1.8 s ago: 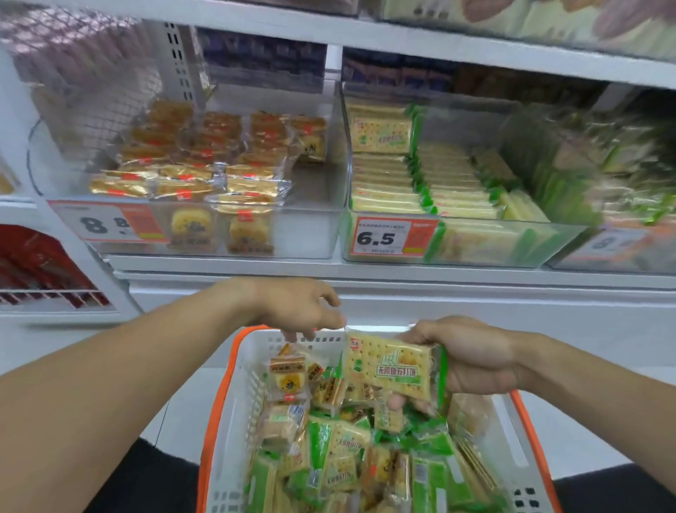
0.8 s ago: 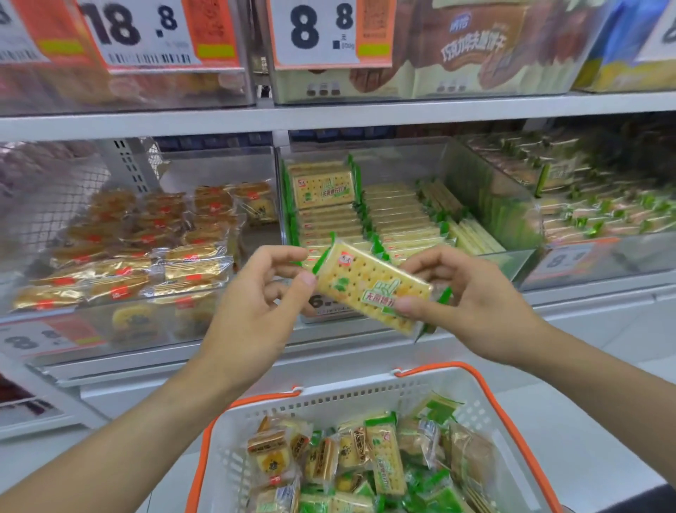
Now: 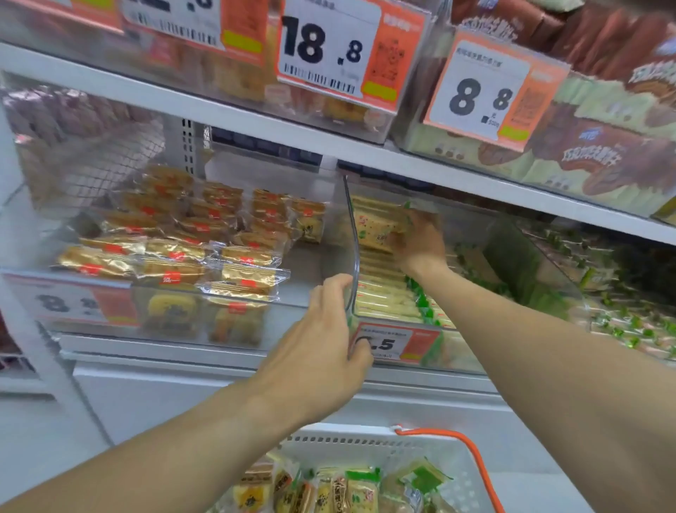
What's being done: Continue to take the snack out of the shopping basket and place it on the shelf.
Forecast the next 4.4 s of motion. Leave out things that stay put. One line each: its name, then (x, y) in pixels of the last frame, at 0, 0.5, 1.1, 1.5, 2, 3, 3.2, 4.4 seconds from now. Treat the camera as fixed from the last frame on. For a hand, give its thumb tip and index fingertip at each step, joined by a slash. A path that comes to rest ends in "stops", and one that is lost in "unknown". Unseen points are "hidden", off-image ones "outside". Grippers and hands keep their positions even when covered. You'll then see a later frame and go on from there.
green-edged cracker packet: (380, 227) (381, 228) (387, 240) (387, 240) (387, 240) (387, 240) (387, 240) hidden
green-edged cracker packet: outside outside outside outside outside (361, 426) (373, 421) (381, 245)
left hand: (370, 333)/(362, 273) (361, 320)/(356, 284) (322, 465)/(289, 448) (326, 449)/(300, 437) (317, 443)/(292, 433) (375, 410)/(373, 417) (376, 421)/(389, 409) (363, 348)/(361, 297)
right hand: (389, 232)/(396, 207) (394, 242)/(411, 201) outside outside outside (404, 437)/(415, 431) (424, 409)/(423, 367) (384, 257)/(389, 225)

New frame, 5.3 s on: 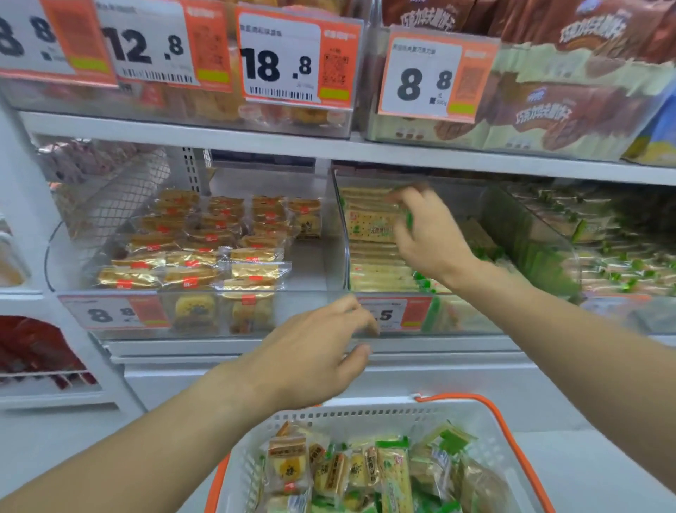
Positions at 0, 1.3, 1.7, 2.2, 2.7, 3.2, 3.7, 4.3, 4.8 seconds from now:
green-edged cracker packet: (395, 478) (405, 450) (406, 389) (409, 330) (409, 334) (435, 260) (380, 233) stops
left hand: (373, 344)/(382, 328) (369, 416)/(358, 396) (400, 370)/(381, 359) (399, 339)/(394, 316) (377, 327)/(391, 318) (344, 294)/(344, 285) (351, 311)/(362, 304) (388, 345)/(398, 352) (409, 450)/(395, 458)
right hand: (399, 218)/(389, 197) (414, 454)/(422, 456) (428, 380)/(408, 381) (466, 333)/(446, 331) (478, 327)/(449, 299) (457, 280)/(458, 244) (401, 240)/(391, 215) (407, 233)/(403, 214) (475, 484)/(457, 456)

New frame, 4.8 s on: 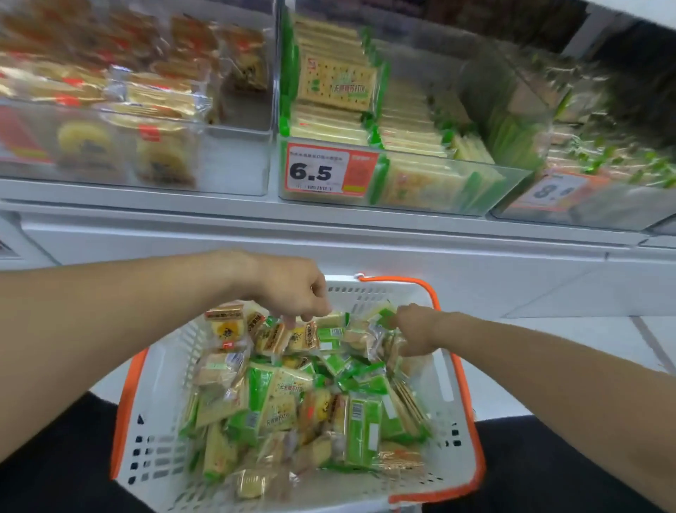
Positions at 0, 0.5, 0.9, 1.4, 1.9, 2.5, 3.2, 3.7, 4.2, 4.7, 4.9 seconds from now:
clear-wrapped yellow cake: (408, 358) (393, 347) (345, 310) (332, 258) (326, 222) (266, 92) (249, 61) (245, 72) (249, 79) stops
left hand: (335, 309)/(321, 317) (330, 312)/(317, 313) (336, 301)/(337, 287) (318, 242)/(333, 264) (321, 198)/(326, 239) (162, 45)/(180, 37) (198, 110)/(199, 113) (199, 107)/(198, 103) (181, 87)/(185, 90) (234, 253)/(204, 262) (241, 251)/(216, 261)
right hand: (401, 348)/(392, 327) (374, 346)/(398, 325) (336, 284)/(354, 307) (363, 189)/(349, 235) (352, 199)/(354, 204) (280, 114)/(297, 82) (252, 15)/(253, 5) (248, 12)/(238, 18) (216, 18)/(213, 6) (290, 341)/(289, 335) (273, 396)/(289, 371)

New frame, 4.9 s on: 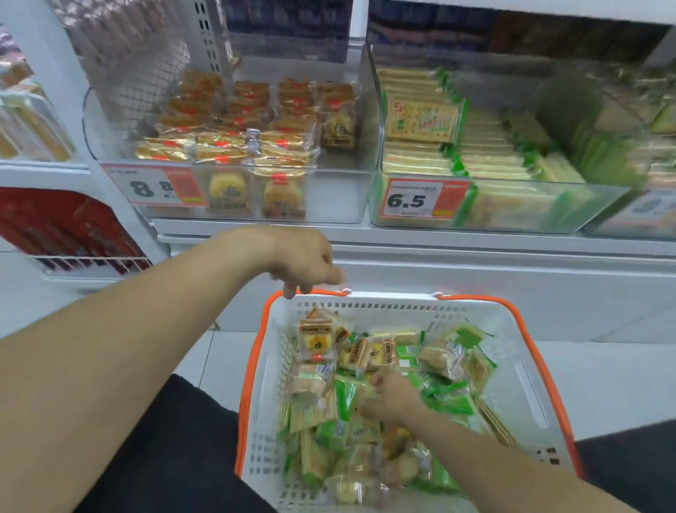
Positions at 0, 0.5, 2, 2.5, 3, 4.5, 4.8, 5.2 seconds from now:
green-edged cracker packet: (351, 403) (338, 394) (428, 189) (436, 113) (415, 119) (417, 128) stops
green-edged cracker packet: hidden hidden (411, 364) hidden hidden (365, 395) (356, 401) (357, 398)
left hand: (348, 272)/(323, 280) (369, 285)/(345, 290) (428, 187)/(415, 168) (394, 198)/(401, 150) (397, 201)/(401, 162) (382, 307)/(375, 302) (378, 310)/(366, 308) (377, 315)/(370, 305)
right hand: (359, 407)/(372, 386) (333, 413)/(340, 419) (470, 211)/(461, 186) (466, 117)/(473, 95) (420, 130)/(452, 106) (369, 418)/(386, 382) (371, 415)/(378, 391) (355, 386)/(367, 385)

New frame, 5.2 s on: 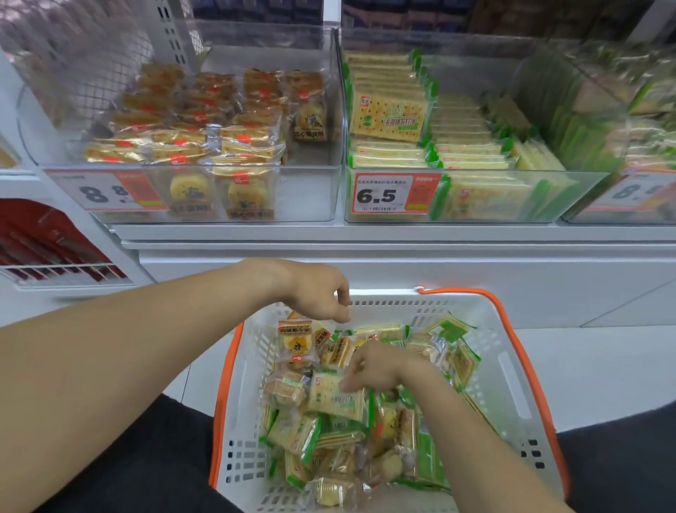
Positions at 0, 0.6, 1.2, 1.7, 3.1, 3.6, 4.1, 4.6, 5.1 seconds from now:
green-edged cracker packet: (340, 397) (360, 285) (399, 188) (409, 87) (389, 120) stops
clear-wrapped yellow cake: (427, 350) (427, 350) (427, 350) (427, 350) (423, 342) (418, 353) (381, 297) (372, 382) (358, 372)
left hand: (353, 315)/(347, 304) (336, 289)/(345, 267) (356, 171)/(349, 160) (348, 179)/(349, 116) (369, 281)/(360, 287) (370, 280)/(360, 287) (363, 292)/(377, 274) (371, 312)/(365, 317) (361, 309)/(353, 314)
right hand: (336, 387)/(349, 384) (393, 295)/(379, 268) (422, 204)/(436, 174) (432, 96)/(447, 65) (417, 348)/(422, 324) (419, 359)/(426, 343) (424, 275)/(416, 282) (373, 406)/(375, 345) (370, 371)/(371, 369)

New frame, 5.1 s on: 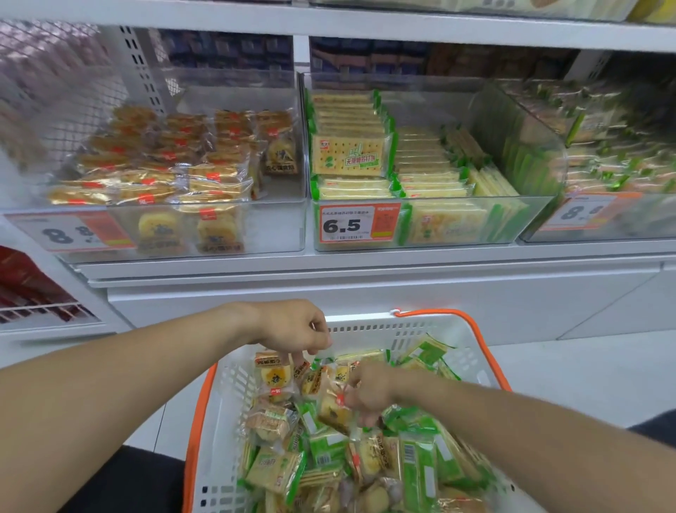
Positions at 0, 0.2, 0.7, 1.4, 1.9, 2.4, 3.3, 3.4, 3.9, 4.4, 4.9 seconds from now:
clear-wrapped yellow cake: (338, 402) (338, 371) (353, 310) (335, 265) (263, 132) (272, 155) stops
green-edged cracker packet: hidden hidden hidden hidden hidden hidden hidden hidden hidden (345, 417) (337, 344)
left hand: (334, 337)/(327, 342) (347, 336)/(339, 321) (355, 332)/(360, 318) (327, 296)/(329, 271) (257, 186)/(238, 147) (258, 208)/(236, 179) (253, 183)/(257, 191) (279, 216)/(277, 228) (281, 310)/(261, 322) (298, 312)/(273, 326) (316, 289)/(280, 321)
right hand: (349, 400)/(351, 398) (358, 347)/(357, 361) (373, 282)/(380, 293) (372, 246)/(371, 232) (275, 150)/(271, 98) (277, 142)/(267, 132) (274, 170)/(278, 166) (294, 224)/(302, 224) (333, 432)/(342, 417) (348, 441)/(343, 417) (343, 361)/(361, 342)

